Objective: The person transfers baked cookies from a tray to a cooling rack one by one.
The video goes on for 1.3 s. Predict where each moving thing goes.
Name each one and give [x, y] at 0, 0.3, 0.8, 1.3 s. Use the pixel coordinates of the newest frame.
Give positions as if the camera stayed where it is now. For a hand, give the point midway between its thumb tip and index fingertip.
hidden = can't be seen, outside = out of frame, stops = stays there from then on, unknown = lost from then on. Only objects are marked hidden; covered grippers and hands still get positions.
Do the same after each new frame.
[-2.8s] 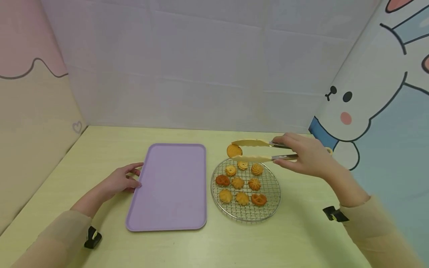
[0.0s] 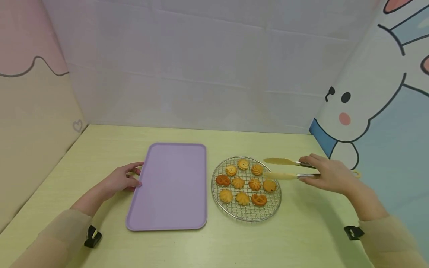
yellow-tipped metal tongs: [299, 170] [294, 160] [287, 154] [285, 152]
right hand: [298, 171] [295, 161] [288, 154] [287, 153]

